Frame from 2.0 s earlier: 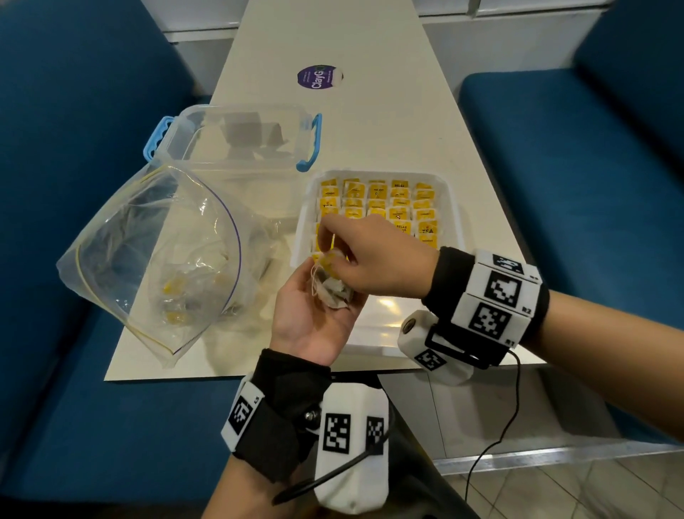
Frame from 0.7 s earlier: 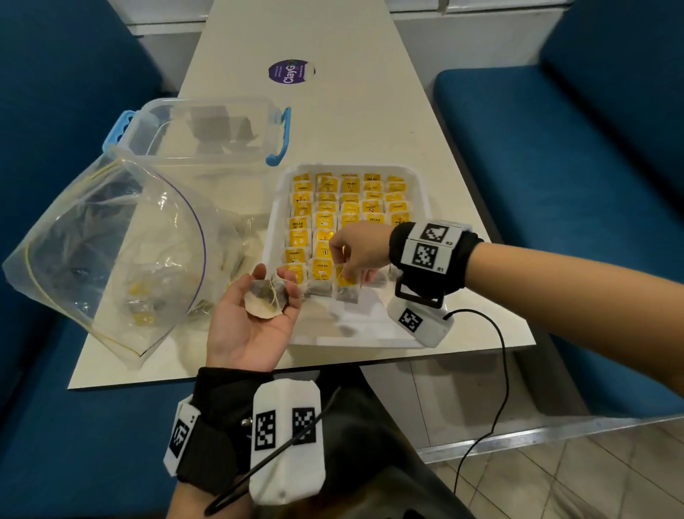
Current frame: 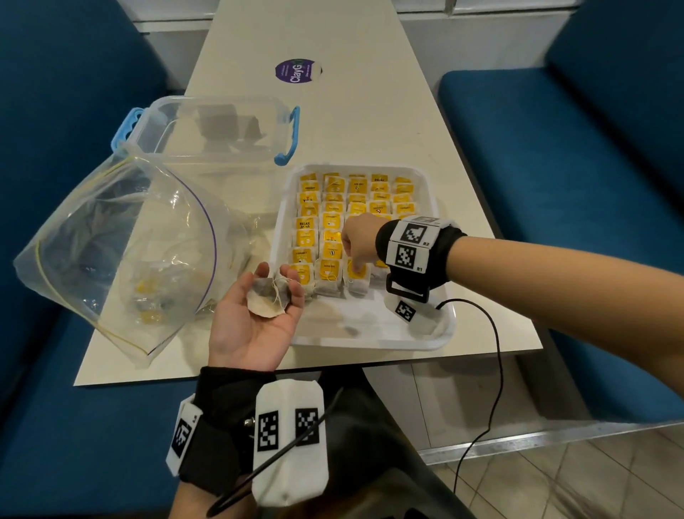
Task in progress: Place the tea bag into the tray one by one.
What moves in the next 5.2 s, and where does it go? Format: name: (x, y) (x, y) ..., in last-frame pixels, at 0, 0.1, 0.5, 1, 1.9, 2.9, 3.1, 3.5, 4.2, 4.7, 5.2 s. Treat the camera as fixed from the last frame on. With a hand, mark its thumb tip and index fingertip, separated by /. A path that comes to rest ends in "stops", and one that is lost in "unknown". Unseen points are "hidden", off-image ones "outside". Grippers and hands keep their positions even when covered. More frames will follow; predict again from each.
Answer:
tea bag with yellow tag: hidden hidden hidden (302, 284) (329, 261) (379, 283) (380, 280) (381, 277) hidden hidden (380, 275)
tea bag with yellow tag: (268, 299) (267, 299) (268, 297) (299, 298) (305, 294) (293, 294) (289, 293) (290, 293) (311, 289) (335, 282) hidden
left hand: (257, 266)/(270, 265) (256, 266)/(269, 265) (257, 266)/(271, 262) (288, 255)/(315, 248) (300, 262)/(324, 248) (289, 266)/(308, 256) (284, 265)/(303, 256) (285, 263)/(303, 255) (305, 266)/(326, 264) (327, 262)/(362, 261) unknown
right hand: (352, 267)/(351, 256) (354, 267)/(351, 257) (342, 249)/(345, 242) (293, 297)/(292, 269) (326, 249)/(321, 241) (380, 272)/(377, 267) (380, 266)/(378, 264) (384, 263)/(384, 252) (311, 297)/(310, 284) (335, 276)/(330, 268) unknown

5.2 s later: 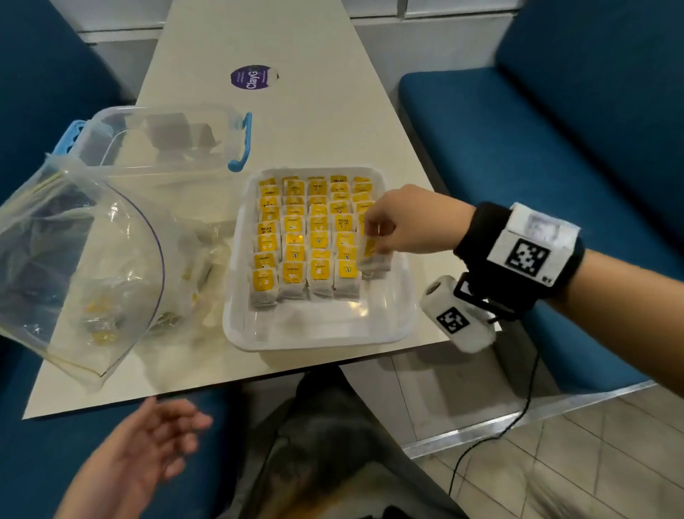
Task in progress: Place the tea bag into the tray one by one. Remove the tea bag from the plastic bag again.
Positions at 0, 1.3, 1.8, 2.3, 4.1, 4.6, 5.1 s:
clear zip plastic bag: (88, 270) (88, 270) (88, 270) (88, 270) (94, 332) (100, 329) (116, 317)
bunch of tea bags: (115, 311) (115, 311) (115, 311) (115, 311) hidden hidden (163, 287)

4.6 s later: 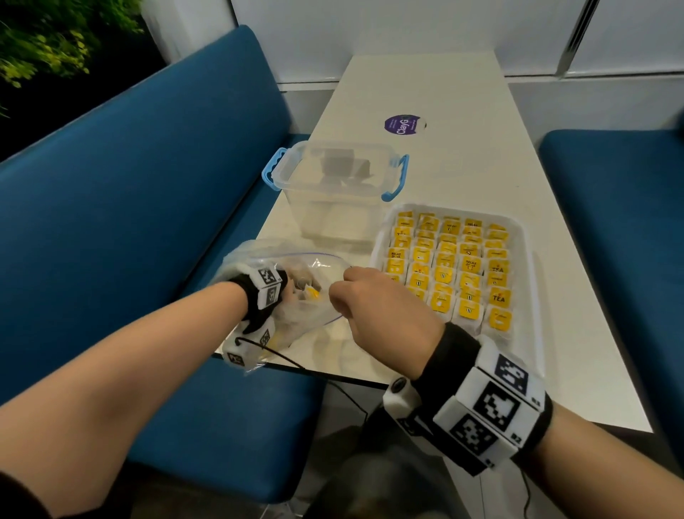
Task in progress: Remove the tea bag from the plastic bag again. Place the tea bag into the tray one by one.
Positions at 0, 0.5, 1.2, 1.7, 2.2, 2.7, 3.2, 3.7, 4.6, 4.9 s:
clear zip plastic bag: (289, 297) (281, 294) (296, 268) (292, 263) (286, 259) (260, 252) stops
bunch of tea bags: hidden (305, 282) (296, 258) (270, 247) (248, 232) (254, 222) (283, 256) (286, 256) (236, 278) (266, 301)
right hand: (351, 296)/(326, 299) (347, 297)/(326, 303) (345, 283)/(329, 281) (346, 268)/(333, 264) (339, 254)/(329, 254) (296, 248)/(302, 245) (298, 234)/(302, 234) (305, 249)/(287, 245) (316, 271)/(306, 267) (323, 248)/(302, 236)

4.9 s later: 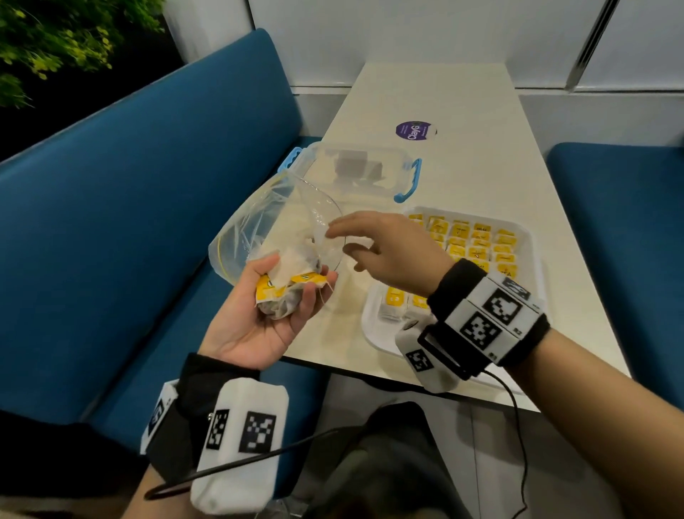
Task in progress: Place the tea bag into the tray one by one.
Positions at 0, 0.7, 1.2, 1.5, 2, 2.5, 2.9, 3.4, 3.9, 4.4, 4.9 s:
bunch of tea bags: (286, 289) (406, 312) (416, 320) (416, 317) (368, 317) (340, 334) (344, 336) (336, 333) (332, 333) (330, 333) (361, 313)
tea bag with yellow tag: hidden (450, 285) (471, 291) (471, 284) (464, 283) (425, 310) (405, 315) (393, 315) (395, 316) stops
left hand: (288, 257)/(333, 266) (431, 273)/(446, 280) (420, 272)/(452, 284) (410, 269)/(435, 284) (367, 273)/(378, 286) (338, 300)/(351, 297) (341, 307)/(349, 308) (331, 302)/(342, 302) (330, 306)/(343, 306) (322, 304)/(336, 303) (349, 270)/(372, 275)
right hand: (341, 242)/(320, 230) (403, 294)/(394, 260) (413, 295)/(425, 282) (437, 279)/(434, 255) (445, 268)/(437, 266) (413, 299)/(404, 295) (394, 308)/(386, 301) (389, 312)/(395, 307) (395, 304)/(399, 299) (393, 284)/(395, 281) (373, 278)/(378, 276)

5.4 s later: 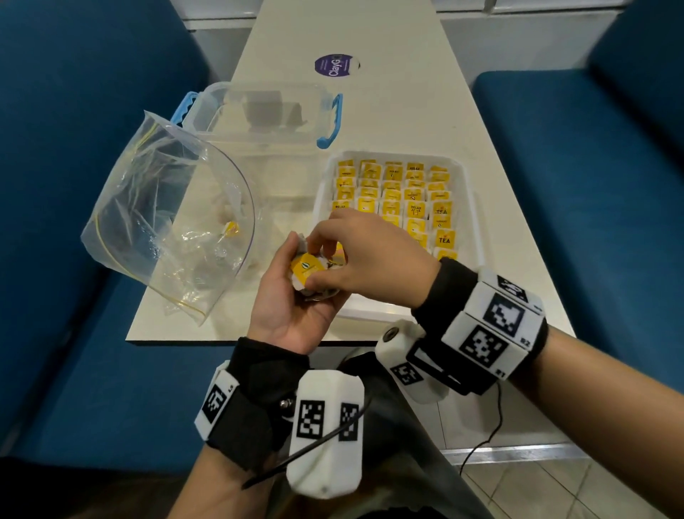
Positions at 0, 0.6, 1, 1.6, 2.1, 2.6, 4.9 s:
bunch of tea bags: (314, 276) (316, 279) (318, 280) (312, 274) (309, 278) (296, 282) (289, 293)
tea bag with yellow tag: (307, 269) (310, 259) (317, 247) (320, 237) (329, 243) (344, 224) (370, 275)
left hand: (300, 231)/(329, 231) (302, 230)/(338, 230) (304, 228)/(333, 229) (296, 227)/(331, 228) (312, 234)/(332, 228) (293, 246)/(301, 246) (291, 267)/(293, 259)
right hand: (295, 283)/(303, 255) (307, 265)/(312, 254) (316, 251)/(329, 239) (325, 230)/(338, 212) (333, 236)/(317, 219) (350, 212)/(346, 207) (350, 245)/(351, 241)

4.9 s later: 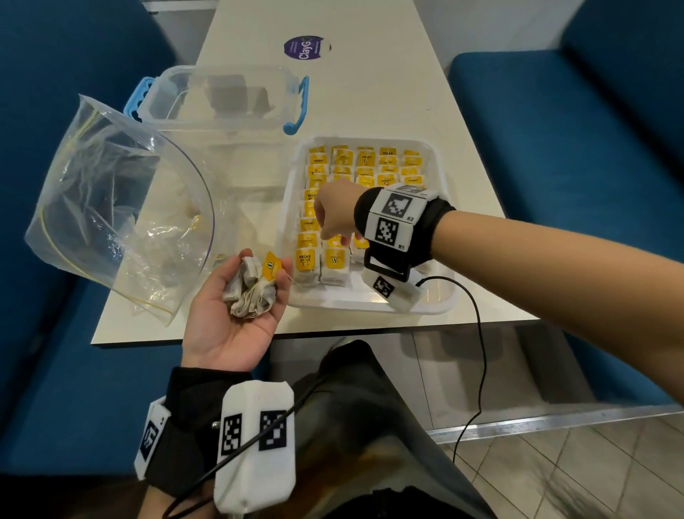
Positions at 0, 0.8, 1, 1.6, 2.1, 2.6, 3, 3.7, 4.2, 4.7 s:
bunch of tea bags: (252, 287) (294, 271) (298, 271) (304, 270) (302, 272) (304, 278) (299, 277) (282, 285) (278, 288) (276, 289)
tea bag with yellow tag: (269, 269) (313, 259) (320, 252) (317, 230) (317, 245) (321, 252) (324, 240) (365, 235) (366, 264) (363, 263)
left hand: (251, 259)/(256, 251) (283, 232)/(313, 224) (290, 231)/(319, 220) (294, 230)/(321, 221) (288, 232)/(316, 224) (305, 236)/(321, 236) (299, 234)/(308, 236) (283, 258)/(284, 247) (276, 261)/(278, 250) (274, 261)/(276, 250)
right hand: (321, 234)/(323, 230) (311, 254)/(308, 251) (316, 236)/(311, 237) (313, 238)/(322, 236) (307, 239)/(317, 250) (307, 237)/(322, 251) (323, 239)/(311, 224) (365, 215)/(354, 215) (365, 251)/(356, 243) (361, 253)/(355, 244)

